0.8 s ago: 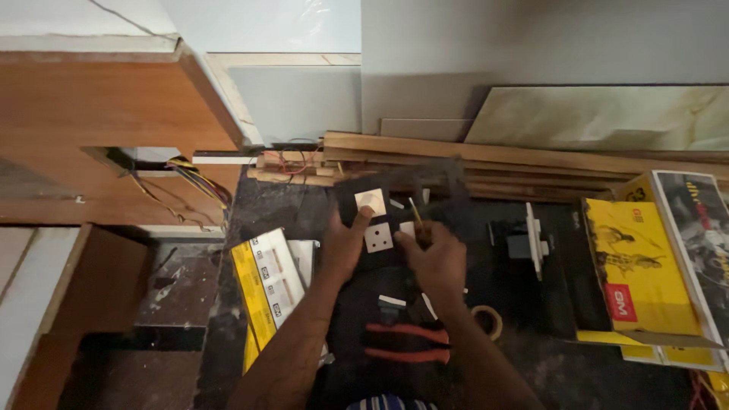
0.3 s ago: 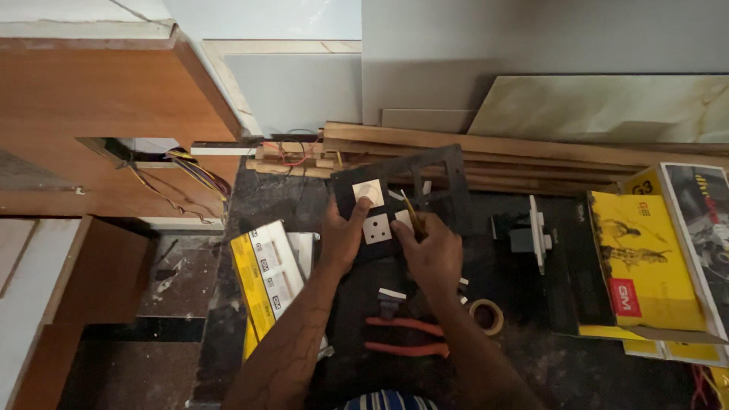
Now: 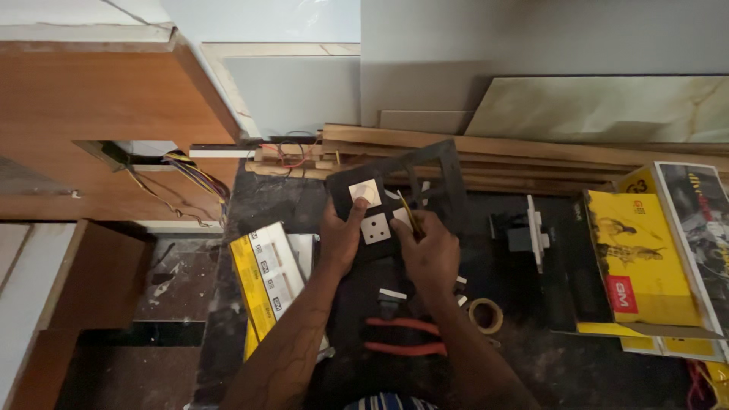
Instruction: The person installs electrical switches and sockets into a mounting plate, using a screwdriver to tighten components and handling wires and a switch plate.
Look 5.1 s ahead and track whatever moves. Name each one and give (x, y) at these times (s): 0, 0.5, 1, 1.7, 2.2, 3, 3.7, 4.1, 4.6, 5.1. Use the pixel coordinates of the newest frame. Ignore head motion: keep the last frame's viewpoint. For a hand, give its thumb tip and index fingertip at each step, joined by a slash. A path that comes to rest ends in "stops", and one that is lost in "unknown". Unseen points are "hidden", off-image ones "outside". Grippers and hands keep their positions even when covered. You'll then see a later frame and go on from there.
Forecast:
yellow screwdriver: (412, 221) (416, 211) (413, 210) (427, 200) (424, 202) (424, 202) (417, 206) (423, 206) (400, 262) (440, 208)
white switch module: (392, 297) (392, 297) (392, 297) (392, 297) (392, 297) (392, 297) (392, 297) (392, 297) (395, 278) (420, 212)
right hand: (395, 222)/(410, 219) (390, 219)/(403, 216) (390, 218)/(405, 217) (392, 216)/(402, 215) (395, 223)/(414, 227) (393, 210)/(400, 221) (396, 213)/(409, 227) (393, 235)/(420, 217) (385, 292)/(396, 271) (417, 220)/(427, 211)

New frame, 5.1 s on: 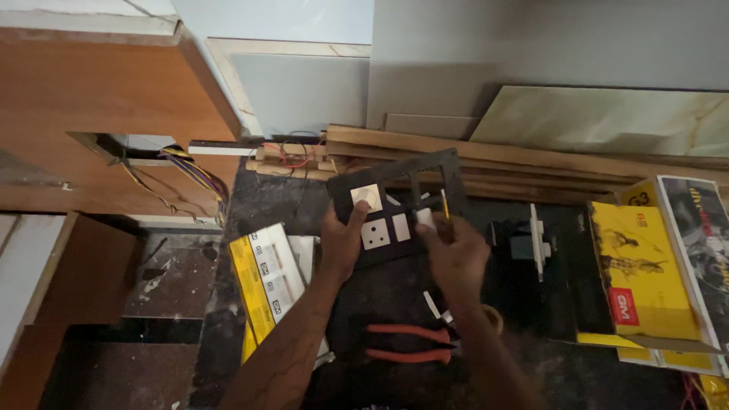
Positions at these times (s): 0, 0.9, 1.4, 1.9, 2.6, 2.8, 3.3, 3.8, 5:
black mounting plate with sockets: (398, 207) (400, 210) (399, 213) (387, 188) (380, 183) (385, 186) (392, 195) (391, 201) (398, 199)
yellow screwdriver: (447, 216) (436, 219) (426, 221) (435, 234) (448, 252) (451, 257) (492, 258) (478, 249) (451, 222)
white switch module: (401, 228) (401, 231) (402, 231) (380, 214) (376, 208) (381, 210) (396, 217) stops
white switch module: (425, 220) (415, 228) (415, 228) (400, 218) (438, 222) (449, 223) (480, 227) (461, 223) (428, 215)
left hand: (363, 202)/(362, 199) (365, 204)/(358, 198) (363, 203)/(361, 197) (332, 198)/(344, 201) (324, 197)/(337, 201) (331, 198)/(341, 199) (349, 198)/(347, 190) (353, 198)/(355, 194) (359, 194)/(364, 185)
right hand: (422, 228)/(432, 219) (411, 231)/(433, 228) (404, 243)/(416, 234) (473, 214)/(468, 227) (391, 233)/(406, 232) (447, 226)/(439, 240) (484, 231)/(477, 243) (461, 229)/(460, 224) (422, 220)/(442, 216)

